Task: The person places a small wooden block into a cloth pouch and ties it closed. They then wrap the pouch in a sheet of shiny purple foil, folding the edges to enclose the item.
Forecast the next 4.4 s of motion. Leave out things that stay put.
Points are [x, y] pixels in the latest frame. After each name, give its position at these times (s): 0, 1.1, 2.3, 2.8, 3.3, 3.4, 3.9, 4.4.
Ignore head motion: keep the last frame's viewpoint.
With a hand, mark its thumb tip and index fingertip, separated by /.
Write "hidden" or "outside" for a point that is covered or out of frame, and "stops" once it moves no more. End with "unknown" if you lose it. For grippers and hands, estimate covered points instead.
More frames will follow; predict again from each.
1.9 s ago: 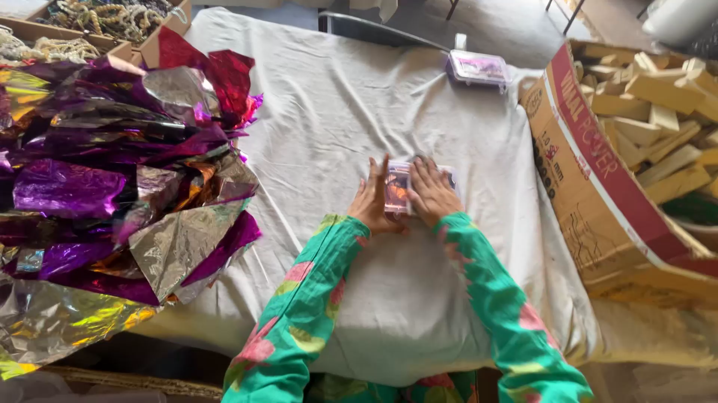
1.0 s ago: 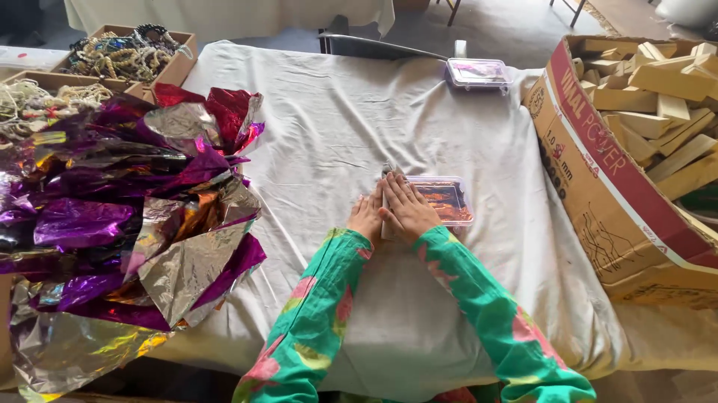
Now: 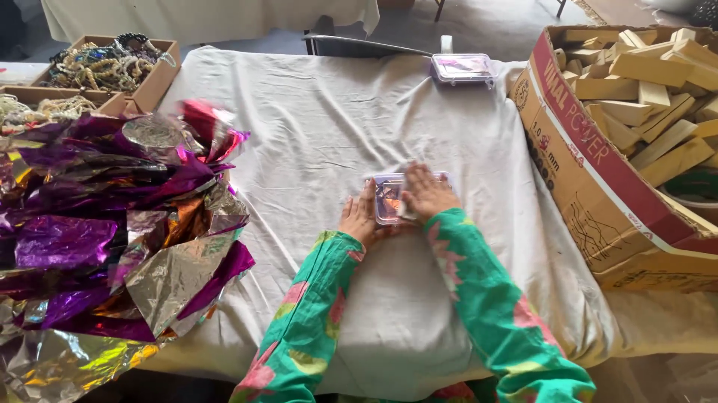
stained beige cloth: [408, 190] [416, 195] [403, 194] [449, 185] [453, 178] [441, 180] [408, 185] [454, 180]
left hand: [394, 233]/[369, 181] [394, 235]/[368, 184] [389, 229]/[362, 183] [395, 231]/[391, 179] [382, 192]/[389, 183] [380, 189]/[388, 182] [377, 189]/[382, 188] [390, 225]/[374, 188]
right hand: [403, 194]/[409, 167] [410, 202]/[419, 172] [398, 198]/[403, 169] [452, 177]/[454, 164] [457, 170]/[462, 165] [432, 179]/[451, 155] [400, 194]/[407, 164] [456, 172]/[457, 165]

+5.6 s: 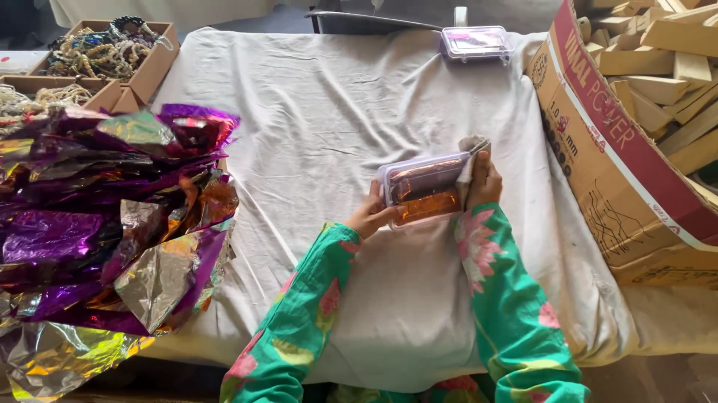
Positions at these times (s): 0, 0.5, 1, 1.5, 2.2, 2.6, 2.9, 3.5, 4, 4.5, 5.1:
clear plastic box with orange foil inside: [426, 189] [423, 185] [423, 185] [405, 169] [411, 188] [417, 193] [414, 185] [405, 110] [403, 66] [415, 50] [407, 46]
stained beige cloth: [470, 168] [399, 182] [460, 174] [449, 174] [505, 169] [522, 192] stops
left hand: [401, 209]/[393, 185] [382, 187]/[392, 188] [396, 204]/[388, 179] [392, 192]/[358, 156] [400, 216]/[416, 193] [405, 228]/[411, 186] [400, 216]/[402, 179] [426, 238]/[419, 206] [423, 250]/[416, 216] stops
right hand: [483, 152]/[468, 157] [386, 195]/[387, 163] [473, 157]/[460, 151] [449, 161]/[445, 161] [510, 153]/[518, 156] [458, 179]/[495, 150] [414, 216]/[407, 192] [408, 132]/[400, 119] [400, 78]/[394, 75] [412, 62]/[406, 56] [419, 55]/[442, 36]

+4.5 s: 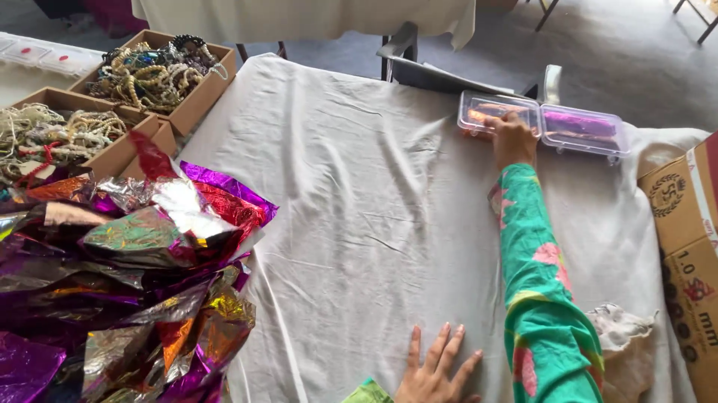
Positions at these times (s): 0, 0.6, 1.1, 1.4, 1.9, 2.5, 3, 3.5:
clear plastic box with orange foil inside: [499, 116] [490, 111] [490, 111] [488, 113] [481, 116] stops
stained beige cloth: [620, 349] [620, 349] [620, 349] [620, 349] [620, 349] [620, 349] [598, 323] [577, 298]
left hand: [479, 394]/[477, 350] [478, 402]/[477, 354] outside/[477, 356] [477, 401]/[475, 354] [476, 398]/[474, 353] [475, 394]/[474, 348] [469, 379]/[467, 336] [462, 315]/[459, 302]
right hand: [493, 129]/[486, 121] [505, 127]/[541, 111] [547, 138]/[571, 122] [482, 143]/[495, 112] [490, 144]/[510, 110] [508, 137]/[543, 116] [510, 169]/[547, 133] [550, 281]/[554, 256]

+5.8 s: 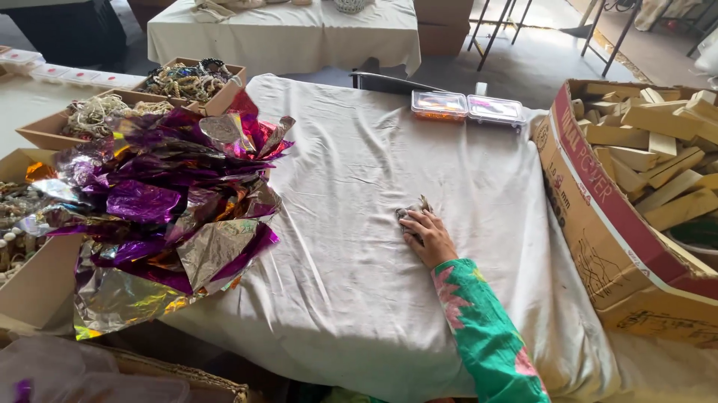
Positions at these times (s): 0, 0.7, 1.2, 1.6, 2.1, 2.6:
stained beige cloth: [416, 216] [418, 214] [416, 223] [422, 219] [405, 206] [403, 203]
right hand: [405, 237]/[401, 221] [405, 234]/[402, 217] [421, 227]/[412, 207] [428, 215]/[434, 193] [290, 174]/[238, 195] [306, 173]/[253, 201]

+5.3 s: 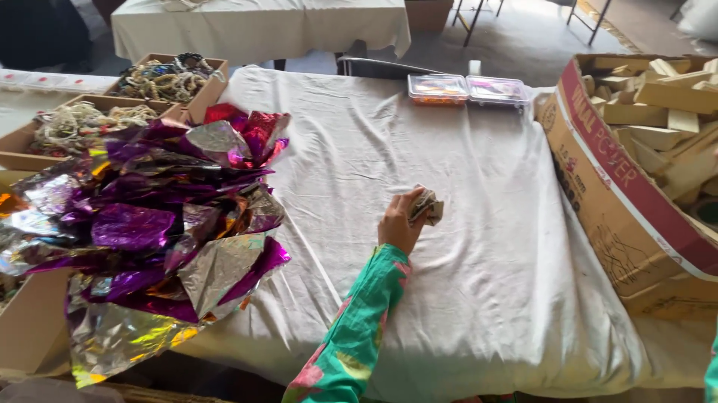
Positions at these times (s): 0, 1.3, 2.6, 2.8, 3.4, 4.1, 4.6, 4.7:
stained beige cloth: [425, 207] [395, 192] [423, 194] [423, 197] [414, 210] [454, 185] [463, 184] [431, 193]
small wooden block: hidden [416, 221] [416, 221] [416, 221] [416, 221] [416, 221] [415, 197] [413, 201]
left hand: [428, 211]/[421, 188] [401, 193]/[385, 176] [419, 199]/[406, 175] [412, 197]/[403, 185] [405, 188]/[400, 185] [400, 202]/[412, 189] [415, 213]/[401, 201] [420, 205]/[403, 198]

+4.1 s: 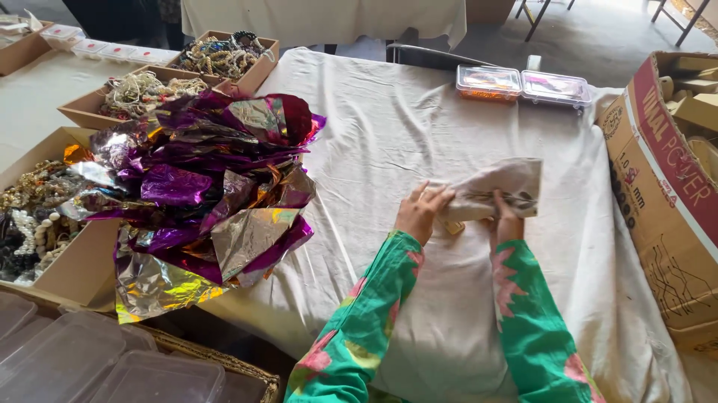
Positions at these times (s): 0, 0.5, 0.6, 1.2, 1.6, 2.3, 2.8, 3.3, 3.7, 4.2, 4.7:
stained beige cloth: [494, 190] [503, 190] [468, 197] [486, 197] [472, 191] [488, 194] [481, 197] [474, 199] [462, 206] [500, 203] [478, 204]
small wooden block: [452, 225] [450, 201] [447, 205] [486, 214] [482, 200] [464, 200] [465, 220] [460, 200] [456, 184] [479, 214] hidden
left hand: [434, 204]/[448, 192] [449, 216]/[435, 203] [455, 209]/[437, 200] [479, 236]/[475, 207] [476, 231]/[451, 176] [453, 210]/[449, 191] [459, 207]/[463, 219] [476, 232]/[454, 180] [465, 227]/[439, 170] [461, 211]/[460, 192] [478, 233]/[458, 183]
right hand: [493, 192]/[488, 186] [509, 192]/[506, 187] [508, 195]/[483, 185] [510, 191]/[501, 181] [495, 186]/[487, 173] [506, 191]/[496, 184] [496, 190]/[488, 186] [485, 193]/[476, 181] [470, 197]/[468, 190] [508, 188]/[506, 198] [505, 196]/[485, 185]

